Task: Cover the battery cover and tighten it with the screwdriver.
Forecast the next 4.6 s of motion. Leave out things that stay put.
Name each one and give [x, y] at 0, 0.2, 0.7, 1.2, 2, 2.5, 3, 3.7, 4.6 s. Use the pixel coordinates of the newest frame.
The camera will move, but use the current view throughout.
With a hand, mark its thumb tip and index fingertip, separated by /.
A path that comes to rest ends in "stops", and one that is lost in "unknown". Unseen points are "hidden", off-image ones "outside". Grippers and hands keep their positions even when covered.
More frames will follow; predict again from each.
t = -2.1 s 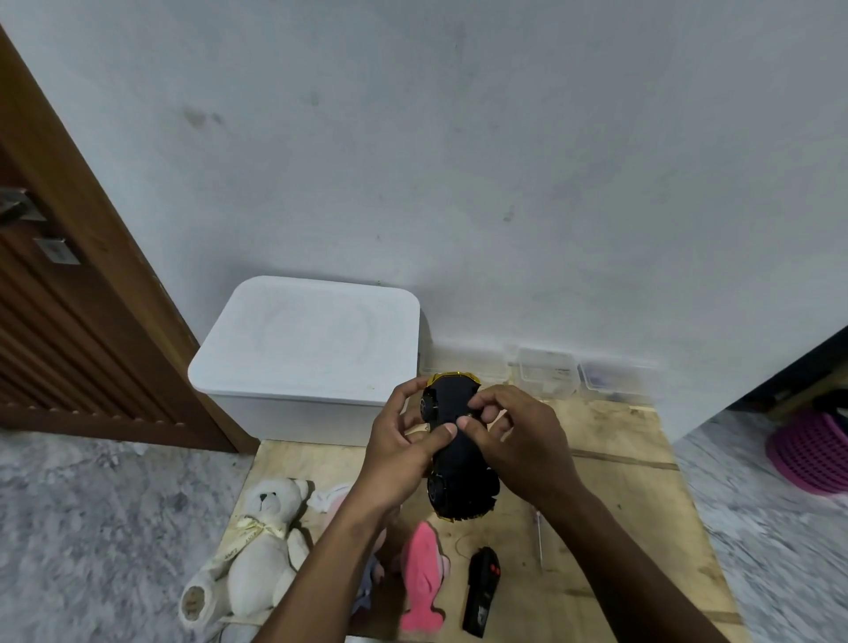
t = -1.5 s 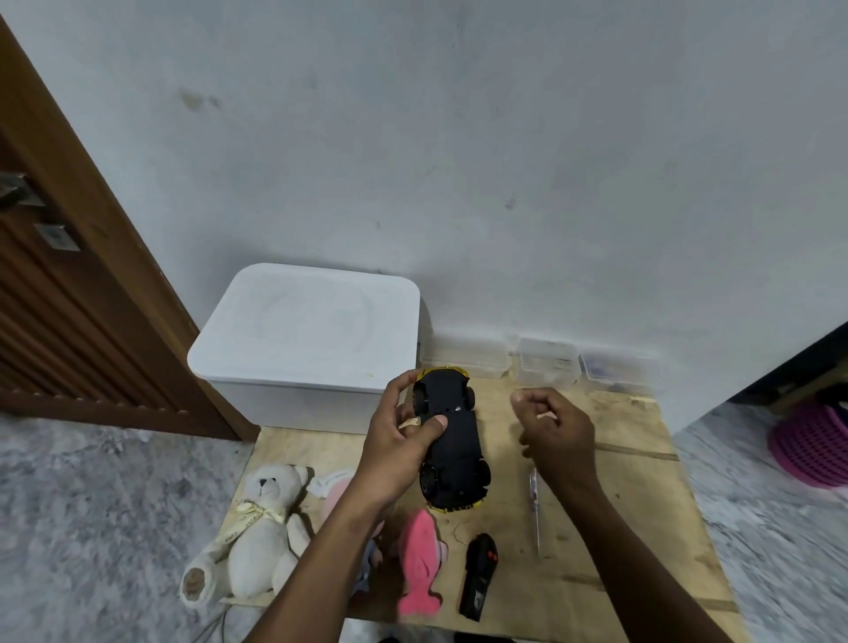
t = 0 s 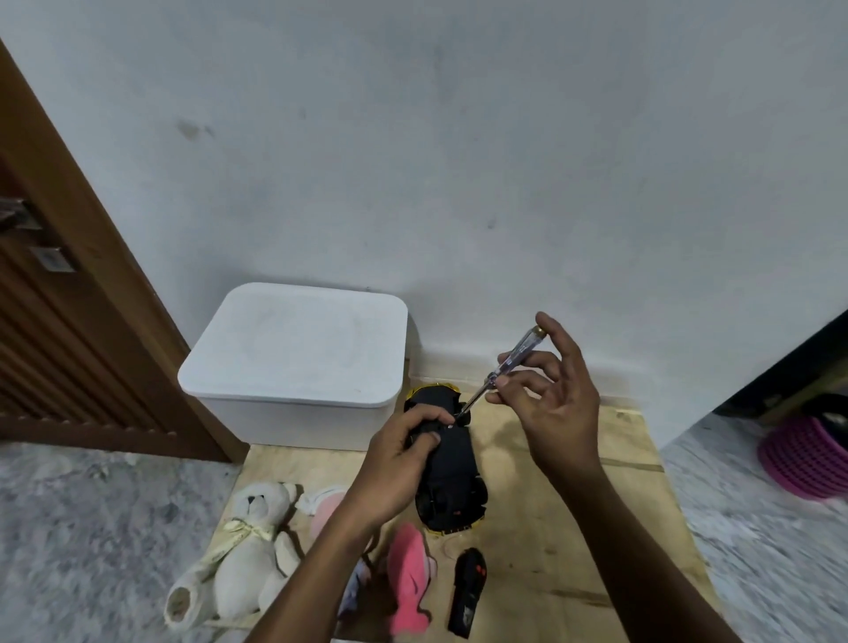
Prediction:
gold toy car: [448, 459] [447, 461] [441, 466] [444, 469] [436, 462] [432, 455] stops
clear-handled screwdriver: [502, 370] [495, 377] [484, 383] [483, 392] [466, 381] [458, 372] [460, 377] [467, 370] [450, 383]
left hand: [432, 435]/[456, 421] [427, 436]/[454, 425] [429, 440]/[451, 424] [426, 443]/[453, 431] [420, 435]/[442, 426] [415, 428]/[436, 420] [416, 427]/[439, 419] [430, 427]/[434, 414] [417, 437]/[424, 416]
right hand: [502, 381]/[539, 318] [495, 387]/[529, 322] [481, 393]/[514, 332] [476, 402]/[512, 346] [466, 395]/[482, 334] [456, 388]/[481, 327] [453, 393]/[484, 335] [478, 380]/[501, 326] [467, 386]/[474, 340]

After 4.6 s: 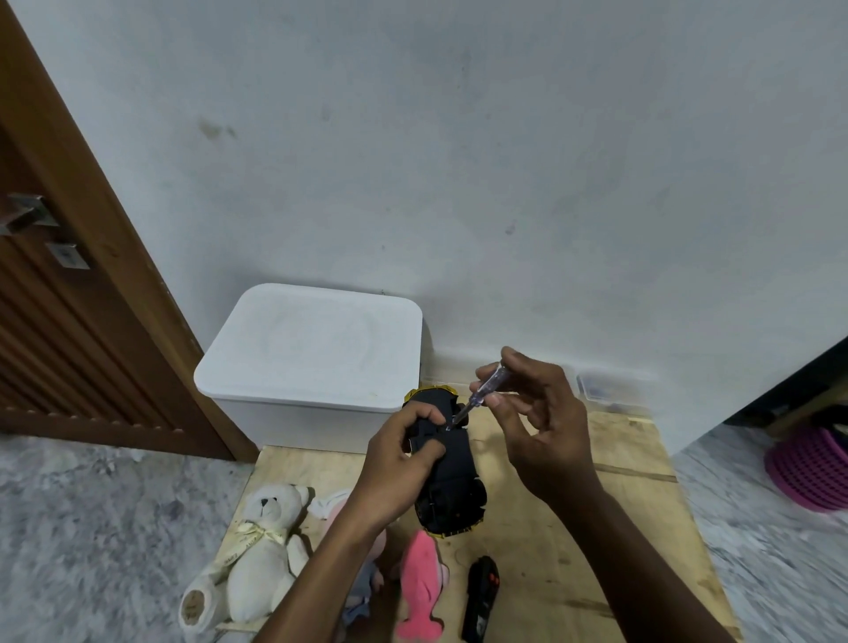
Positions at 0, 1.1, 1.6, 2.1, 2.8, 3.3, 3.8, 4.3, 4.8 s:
clear-handled screwdriver: [481, 394] [492, 407] [487, 410] stops
left hand: [436, 444]/[445, 423] [436, 451]/[446, 421] [432, 451]/[447, 423] [423, 452]/[439, 424] stops
right hand: [492, 395]/[504, 350] [497, 412]/[521, 370] [496, 414]/[511, 371] [490, 411]/[504, 373] [485, 411]/[515, 368] [480, 417]/[503, 374] [481, 419]/[498, 377] [489, 420]/[510, 375] [489, 421]/[509, 374]

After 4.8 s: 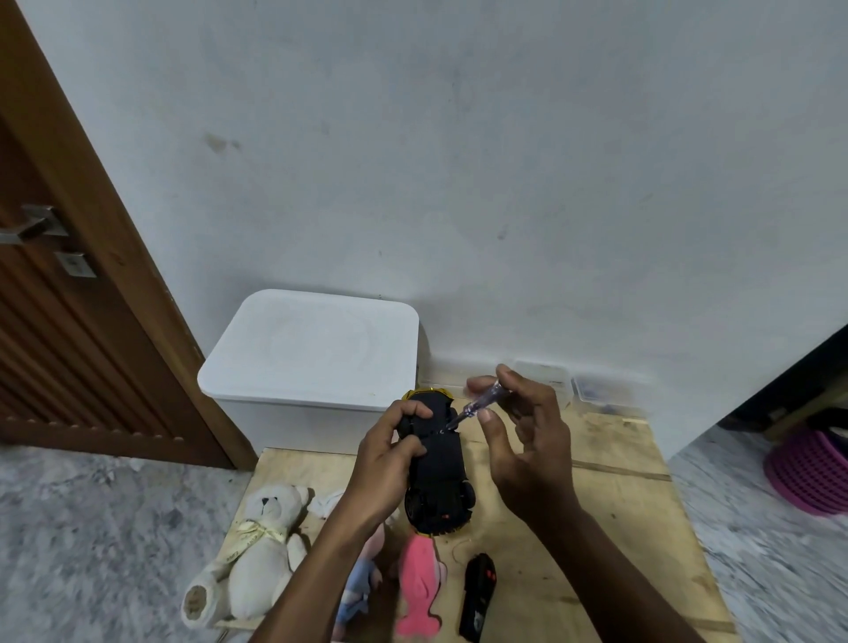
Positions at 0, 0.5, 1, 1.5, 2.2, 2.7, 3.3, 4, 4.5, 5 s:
gold toy car: [437, 463] [438, 462] [443, 452] [440, 452] [432, 461] [461, 451] [462, 463] [447, 469] stops
clear-handled screwdriver: [477, 404] [474, 405] [502, 397] [564, 389] [567, 394] [560, 394] [539, 391] [500, 375] [476, 380] [477, 371]
left hand: [415, 451]/[432, 422] [417, 451]/[433, 423] [437, 440]/[419, 376] [447, 444]/[427, 390] [460, 443]/[435, 400] [494, 434]/[460, 395] [500, 445]/[455, 426] [476, 388]/[469, 363] [449, 393]/[450, 367] [440, 385]/[452, 360]
right hand: [481, 413]/[498, 365] [479, 411]/[493, 366] [510, 401]/[534, 361] [579, 389]/[614, 358] [583, 389]/[614, 359] [570, 381]/[603, 349] [544, 379]/[558, 351] [490, 380]/[489, 369] [485, 388]/[483, 376] [490, 384]/[479, 362]

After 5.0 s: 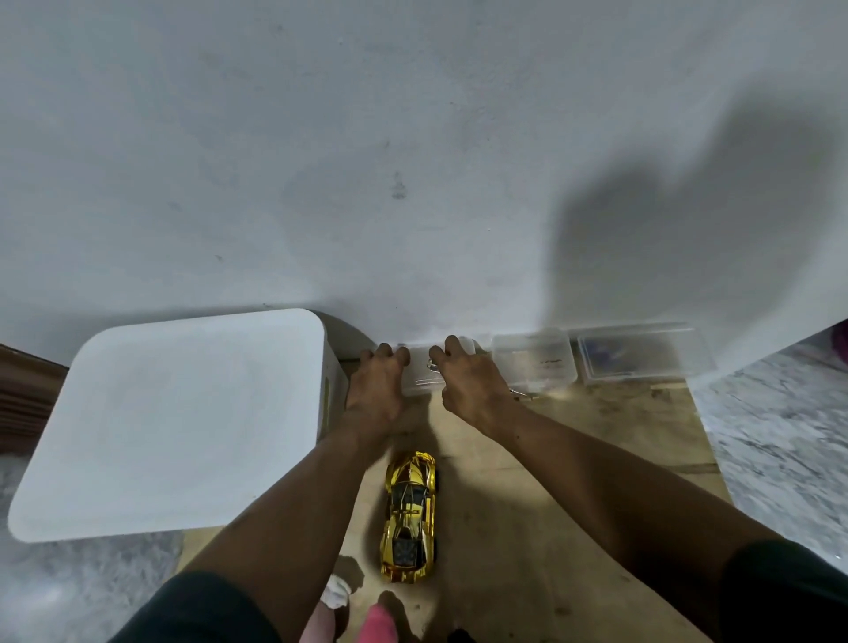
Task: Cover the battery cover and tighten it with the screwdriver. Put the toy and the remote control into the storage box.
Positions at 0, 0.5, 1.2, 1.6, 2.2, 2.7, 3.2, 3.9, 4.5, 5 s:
clear-handled screwdriver: [436, 366] [444, 416] [427, 379] stops
white storage box lid: [176, 420] [176, 420] [176, 420] [176, 420] [176, 420] [176, 420] [168, 416] [484, 509] [605, 534] [588, 552]
left hand: [389, 394]/[402, 354] [388, 348]/[400, 334] [391, 368]/[401, 348] [394, 405]/[401, 372] [429, 392]/[412, 361] [107, 382]/[121, 375] [27, 419]/[49, 432] [338, 485]/[325, 509] [530, 511]/[494, 497] [516, 494]/[474, 465]
right hand: [455, 384]/[437, 353] [438, 394]/[427, 391] [482, 347]/[483, 329] [464, 400]/[437, 373] [470, 392]/[461, 374] [336, 400]/[344, 388] [280, 383]/[301, 378] [642, 413]/[644, 452] [708, 487]/[725, 494] [663, 494]/[676, 474]

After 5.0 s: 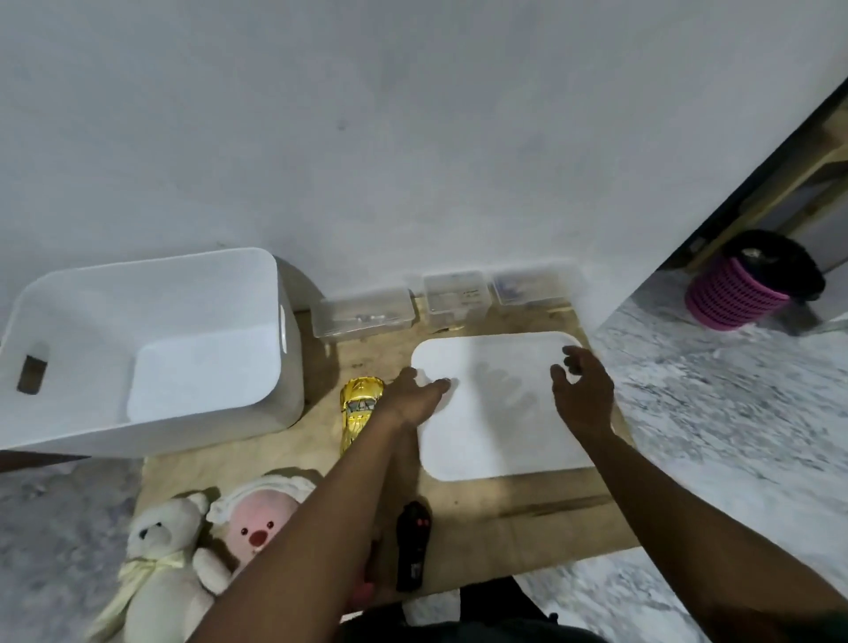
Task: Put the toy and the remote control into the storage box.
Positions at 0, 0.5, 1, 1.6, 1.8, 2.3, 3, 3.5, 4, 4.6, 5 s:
white teddy bear: [159, 578] [159, 578] [175, 583] outside [68, 315] [183, 371] [141, 386] stops
pink plush doll in blue outfit: [258, 528] [258, 528] [249, 555] [47, 346] [155, 311] [235, 374] [248, 364] stops
pink plush fish: [362, 590] [362, 590] [362, 590] [362, 590] [362, 590] [362, 590] [362, 590] [349, 543] [97, 393] [168, 372] [164, 372]
black remote control: [412, 545] [412, 545] [412, 545] [412, 545] [412, 545] [412, 545] [412, 545] [405, 547] [247, 386] [210, 377] [220, 376]
left hand: [449, 376]/[415, 372] [207, 520]/[200, 503] [204, 573]/[137, 518] outside [102, 323]/[24, 250] [172, 353]/[135, 323] [319, 494]/[321, 484] [373, 544]/[353, 505] [105, 417]/[59, 367] [147, 343]/[110, 316] [192, 318]/[184, 298]
right hand: [555, 368]/[563, 354] [299, 512]/[296, 483] [218, 573]/[225, 485] [42, 353]/[76, 250] [128, 307]/[167, 237] [212, 350]/[222, 316] [371, 458]/[363, 457] [382, 560]/[396, 503] [226, 407]/[227, 344] [173, 348]/[207, 314] [243, 292]/[240, 280]

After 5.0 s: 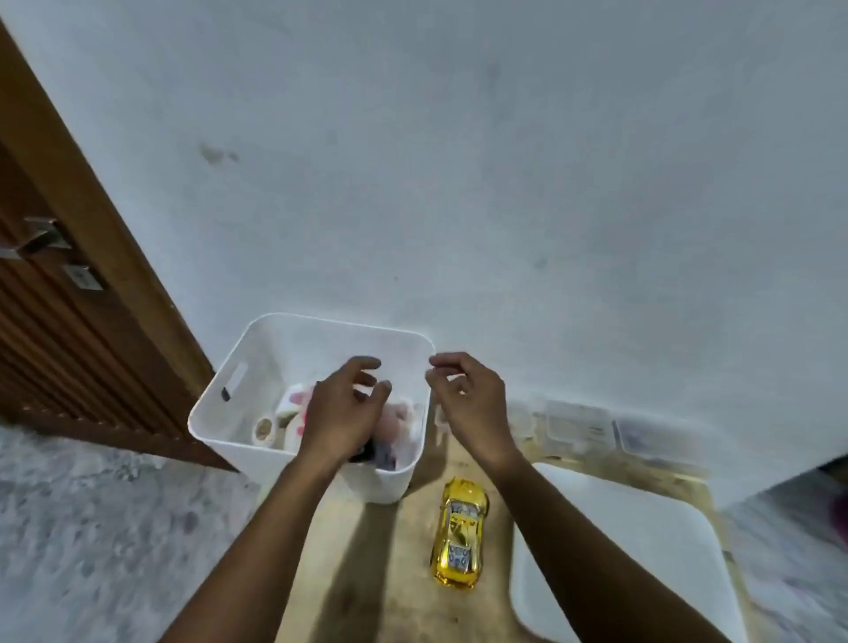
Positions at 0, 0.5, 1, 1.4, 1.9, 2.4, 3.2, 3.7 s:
white storage box lid: [629, 563] [614, 544] [605, 546] [627, 559] [528, 432] [342, 370] [340, 391] [343, 397]
left hand: [386, 383]/[384, 364] [592, 548]/[537, 509] [583, 539]/[534, 517] [557, 515]/[535, 509] [399, 363]/[403, 345] [212, 327]/[230, 330] [228, 352]/[239, 354] [251, 338]/[248, 311]
right hand: [431, 374]/[431, 363] [708, 574]/[730, 556] [700, 574]/[735, 573] [739, 568]/[752, 590] [642, 430]/[650, 456] [422, 366]/[437, 384] [411, 373]/[426, 382] [410, 356]/[438, 334]

